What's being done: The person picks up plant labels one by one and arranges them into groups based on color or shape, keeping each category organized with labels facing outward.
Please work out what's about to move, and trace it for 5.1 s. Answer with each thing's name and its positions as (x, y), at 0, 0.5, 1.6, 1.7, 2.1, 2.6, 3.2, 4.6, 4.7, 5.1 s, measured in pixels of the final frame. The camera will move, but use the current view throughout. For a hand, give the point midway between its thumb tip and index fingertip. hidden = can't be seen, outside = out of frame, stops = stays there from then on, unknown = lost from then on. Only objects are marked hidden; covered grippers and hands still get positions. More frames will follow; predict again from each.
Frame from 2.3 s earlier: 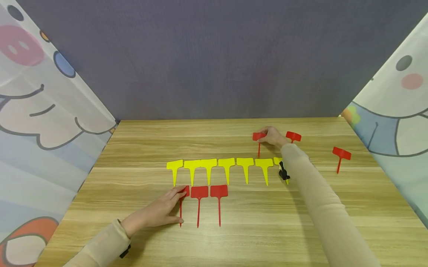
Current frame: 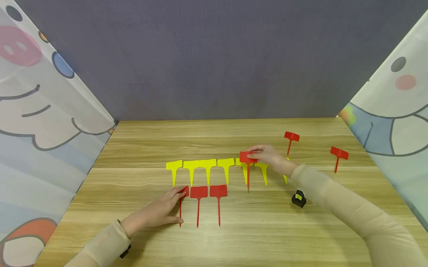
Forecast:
red T-shaped plant label: (248, 162) (245, 176) (240, 193) stops
right hand: (248, 155) (244, 169) (239, 187) (239, 188) (238, 189) (238, 190) (237, 192) (254, 168) (257, 166) (268, 155)

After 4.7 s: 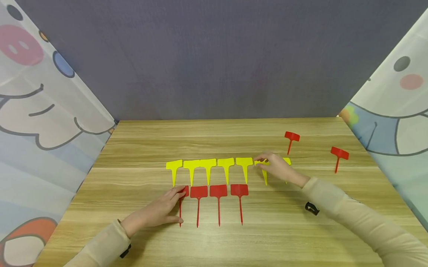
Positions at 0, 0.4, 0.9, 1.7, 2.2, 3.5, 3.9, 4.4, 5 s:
right hand: (257, 165) (268, 155) (279, 146) (289, 138) (292, 135) (294, 135) (295, 136) (296, 135) (298, 132)

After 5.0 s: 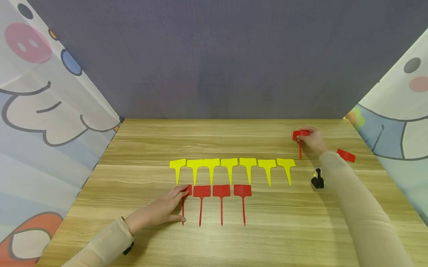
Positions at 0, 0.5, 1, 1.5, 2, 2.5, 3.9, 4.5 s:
red T-shaped plant label: (301, 139) (302, 140) (299, 143) (293, 146) (289, 151) (285, 156) (272, 178) (267, 187)
right hand: (304, 133) (304, 133) (300, 136) (294, 140) (290, 144) (285, 150) (273, 172) (268, 181)

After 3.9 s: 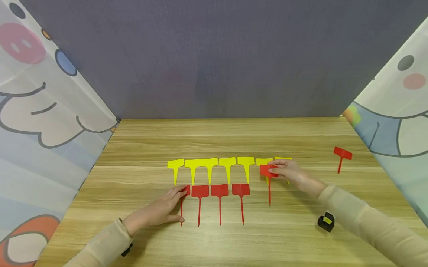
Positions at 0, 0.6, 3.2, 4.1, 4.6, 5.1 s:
red T-shaped plant label: (270, 176) (265, 185) (260, 195) stops
right hand: (270, 170) (266, 179) (261, 193) (269, 183) (279, 173) (294, 164)

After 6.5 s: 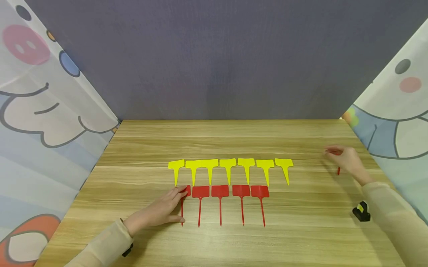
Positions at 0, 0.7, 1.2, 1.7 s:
right hand: (331, 152) (342, 151) (345, 151) (348, 153)

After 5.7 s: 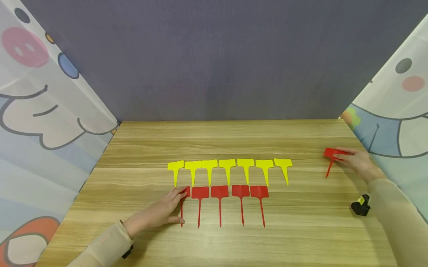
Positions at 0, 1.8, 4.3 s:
red T-shaped plant label: (333, 158) (301, 166) (282, 193)
right hand: (341, 153) (304, 161) (283, 187)

